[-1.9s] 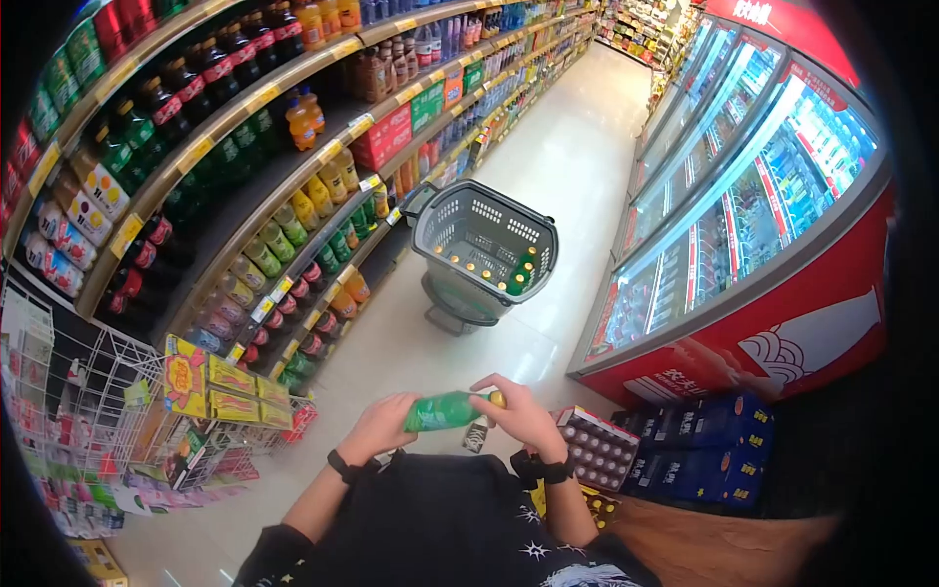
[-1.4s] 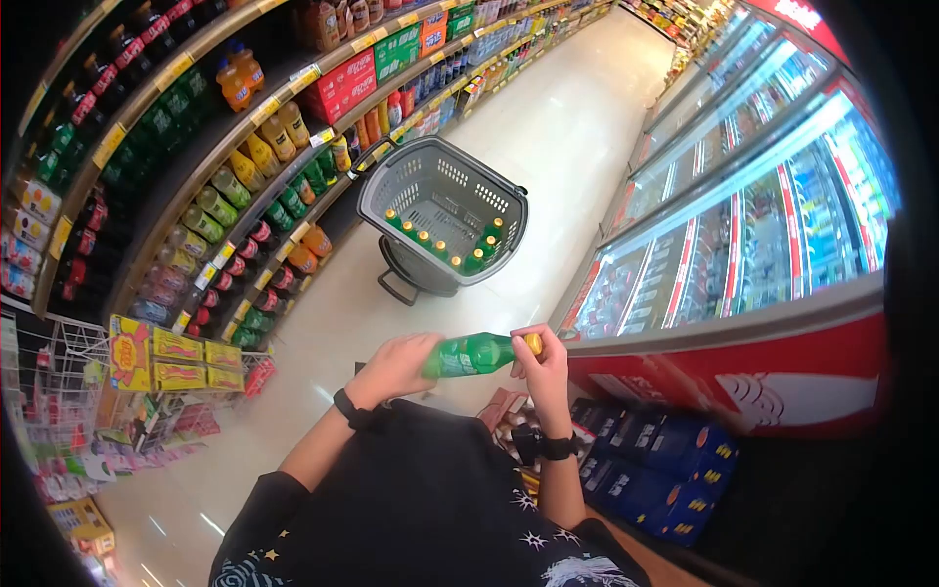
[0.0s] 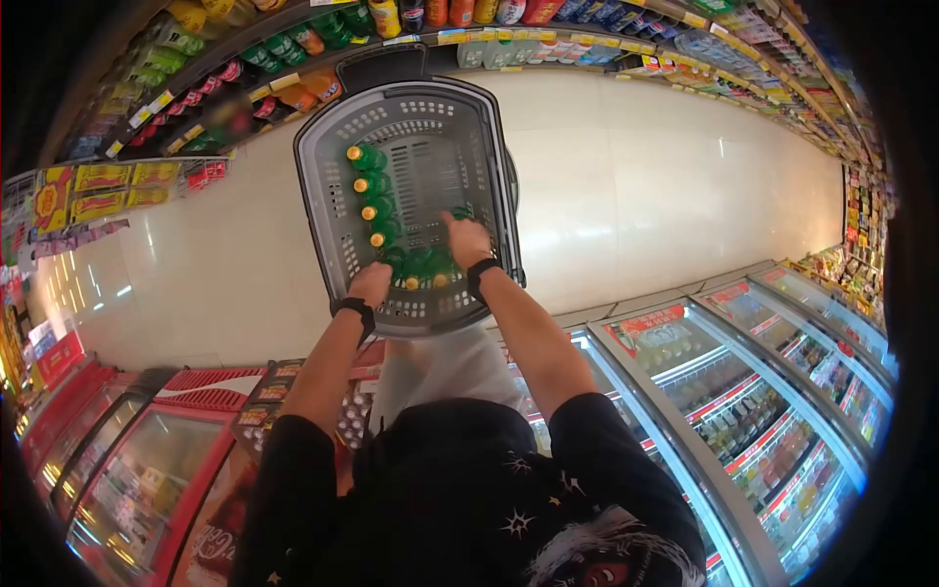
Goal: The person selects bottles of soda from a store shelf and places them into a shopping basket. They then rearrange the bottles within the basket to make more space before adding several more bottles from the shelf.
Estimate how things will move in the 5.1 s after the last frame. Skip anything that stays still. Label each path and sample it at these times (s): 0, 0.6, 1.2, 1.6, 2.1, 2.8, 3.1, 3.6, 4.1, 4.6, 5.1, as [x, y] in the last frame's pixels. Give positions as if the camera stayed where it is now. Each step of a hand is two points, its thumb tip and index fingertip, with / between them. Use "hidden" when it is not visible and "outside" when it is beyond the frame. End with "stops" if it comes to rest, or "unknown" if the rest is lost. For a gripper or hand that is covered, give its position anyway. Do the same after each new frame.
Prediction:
green soda bottle with yellow cap: [384, 236] [384, 236] [381, 240] [380, 239] [370, 244] stops
left hand: [381, 278]/[383, 276] [379, 296]/[378, 278] [377, 251]/[379, 237] [377, 254]/[375, 242] [376, 219]/[370, 202] [380, 208]/[372, 195] [365, 183]/[366, 174] [371, 206]/[368, 197] [357, 158]/[361, 150] [356, 171]/[357, 173] [372, 260]/[369, 249]
right hand: [457, 236]/[448, 217] [466, 242]/[459, 224] [468, 238]/[463, 230] [467, 239]/[464, 230] [456, 240]/[467, 225] [447, 256]/[471, 233] [455, 279]/[479, 263] [434, 275]/[454, 259] [456, 311]/[476, 299] [442, 271]/[462, 250] [449, 233]/[466, 222]

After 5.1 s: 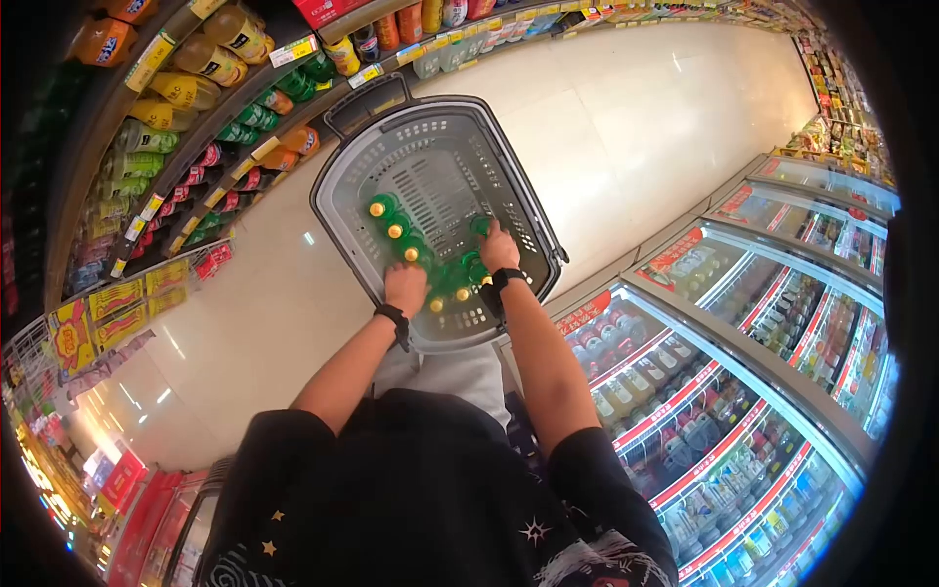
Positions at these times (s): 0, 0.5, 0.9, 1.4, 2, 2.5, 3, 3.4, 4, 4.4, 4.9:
green soda bottle with yellow cap: [481, 227] [478, 227] [450, 206] [342, 173] [321, 167] [312, 174] [379, 264] [379, 264] [356, 168] [334, 164] [317, 111]
left hand: [420, 286]/[414, 277] [427, 281]/[425, 273] [426, 280]/[425, 281] [420, 280]/[420, 277] [424, 280]/[425, 284] [417, 285]/[418, 275] [397, 339]/[396, 317] [362, 279]/[322, 267] [346, 228]/[325, 223] [345, 226]/[317, 214] [407, 255]/[409, 254]
right hand: [480, 238]/[492, 222] [484, 235]/[491, 223] [465, 215]/[470, 202] [371, 184]/[378, 174] [370, 183]/[385, 163] [372, 191]/[389, 158] [453, 210]/[458, 195] [460, 217]/[466, 201] [417, 233]/[432, 221] [431, 233]/[445, 228] [402, 174]/[414, 166]

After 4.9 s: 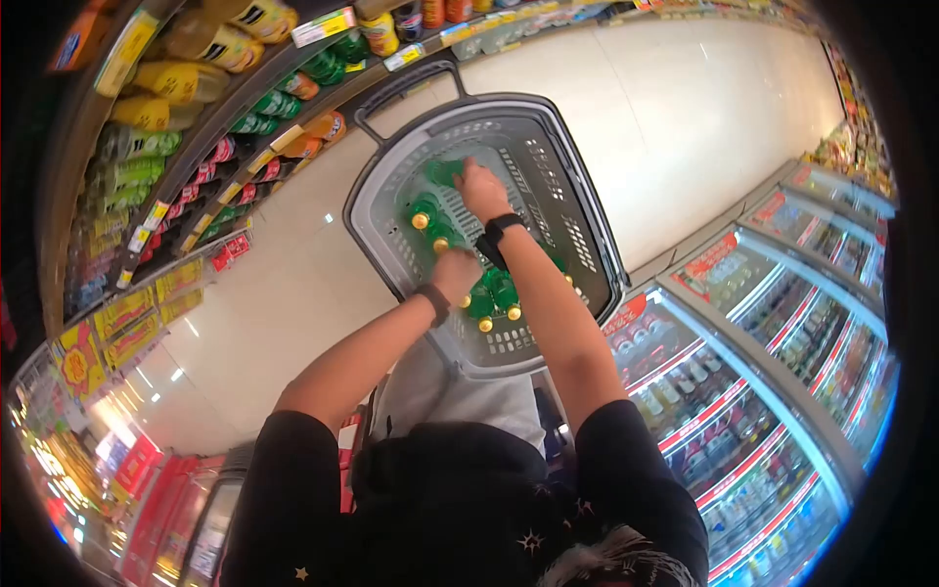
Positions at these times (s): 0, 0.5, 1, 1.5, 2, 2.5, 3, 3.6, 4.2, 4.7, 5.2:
green soda bottle with yellow cap: [445, 173] [522, 190] [466, 188] [423, 180] [411, 180] [417, 180] [413, 193] [416, 184] [425, 184] [433, 189] [433, 189]
left hand: [459, 271]/[461, 270] [457, 272]/[458, 272] [455, 287]/[461, 270] [395, 249]/[354, 223] [393, 241]/[359, 224] [393, 243]/[363, 226] [390, 243]/[361, 228] [390, 241]/[356, 227] [390, 244]/[361, 230] [389, 243]/[357, 230] [332, 419]/[320, 405]
right hand: [455, 178]/[468, 168] [460, 180]/[471, 171] [436, 201]/[440, 168] [419, 197]/[431, 162] [427, 198]/[427, 163] [432, 192]/[430, 161] [446, 192]/[425, 175] [444, 183]/[437, 154] [424, 201]/[444, 159] [481, 244]/[496, 214] [548, 390]/[551, 381]

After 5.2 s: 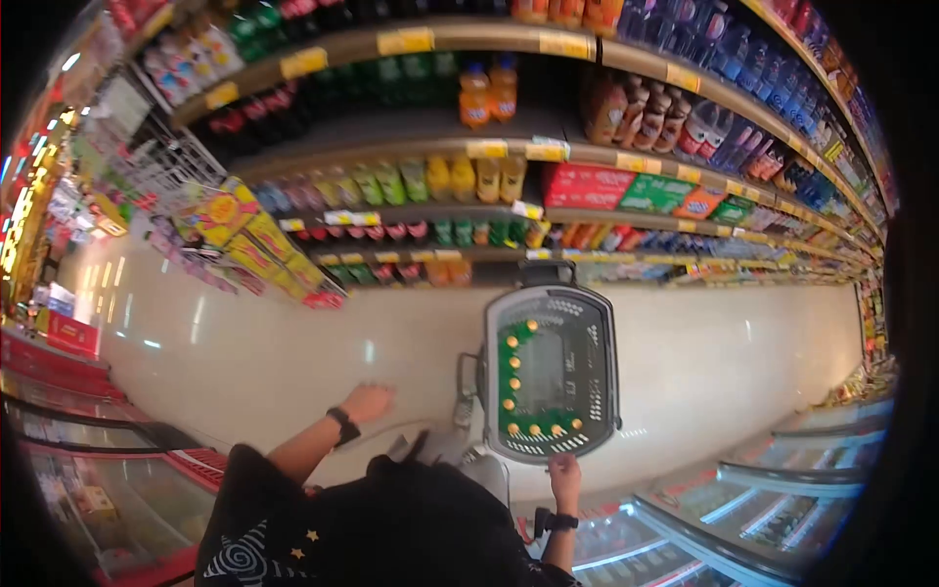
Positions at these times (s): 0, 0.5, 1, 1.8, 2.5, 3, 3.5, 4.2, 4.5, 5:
green soda bottle with yellow cap: hidden hidden hidden hidden [355, 96] [292, 288] [350, 429] [507, 379] [576, 324] [555, 316]
left hand: [391, 408]/[388, 395] [342, 465]/[340, 455] [272, 384]/[272, 376] [380, 98]/[380, 92] [365, 108]/[366, 91] [317, 293]/[327, 280] [353, 408]/[376, 407] [500, 383]/[526, 371] [533, 346]/[545, 335] [509, 333]/[514, 335]
right hand: [551, 459]/[555, 457] [466, 486]/[475, 478] [387, 398]/[400, 386] [381, 86]/[387, 81] [332, 92]/[366, 85] [266, 293]/[274, 292] [331, 451]/[356, 453] [483, 394]/[501, 386] [561, 339]/[570, 334] [549, 328]/[556, 322]

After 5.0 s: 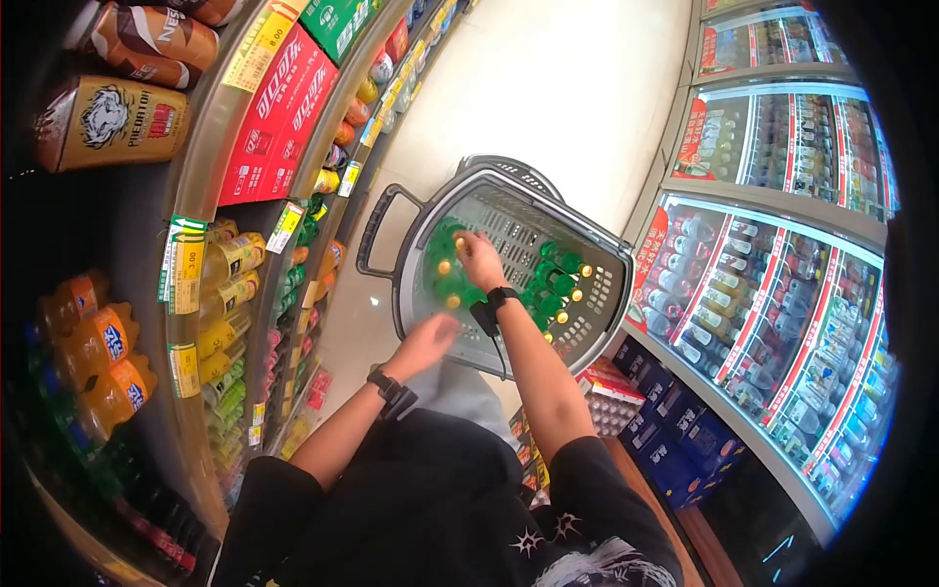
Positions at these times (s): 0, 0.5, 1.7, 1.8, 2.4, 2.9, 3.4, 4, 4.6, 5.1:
green soda bottle with yellow cap: hidden hidden hidden hidden hidden hidden [163, 503] [471, 572] [532, 343] [485, 215]
left hand: [450, 334]/[454, 325] [444, 334]/[449, 329] [375, 522]/[370, 510] [362, 535]/[355, 523] [175, 526]/[152, 508] [144, 425]/[130, 413] [161, 490]/[143, 486] [462, 568]/[479, 575] [510, 365]/[532, 323] [496, 265]/[494, 219]
right hand: [461, 251]/[458, 235] [457, 253]/[463, 226] [500, 473]/[502, 454] [481, 485]/[482, 465] [194, 528]/[166, 505] [128, 452]/[122, 440] [174, 559]/[151, 540] outside [527, 371]/[547, 363] [488, 222]/[496, 212]

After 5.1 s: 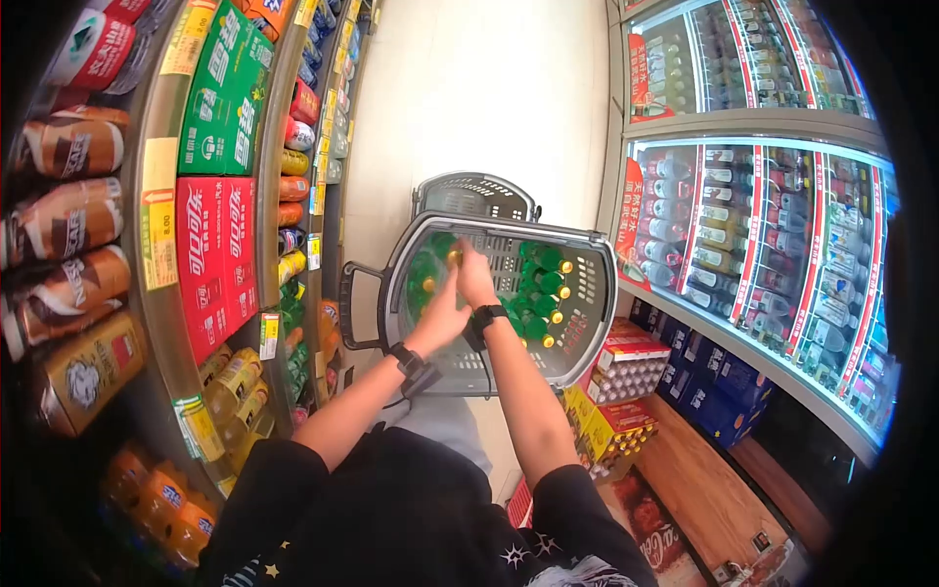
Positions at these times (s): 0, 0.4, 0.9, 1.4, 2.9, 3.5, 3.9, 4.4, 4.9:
left hand: [469, 305]/[454, 260] [449, 301]/[439, 260] [455, 334]/[454, 309] [415, 462]/[408, 445] [233, 521]/[216, 512] outside outside outside outside
right hand: [451, 259]/[456, 246] [435, 261]/[449, 237] [470, 293]/[481, 271] [513, 432]/[517, 426] [215, 564]/[204, 558] unknown

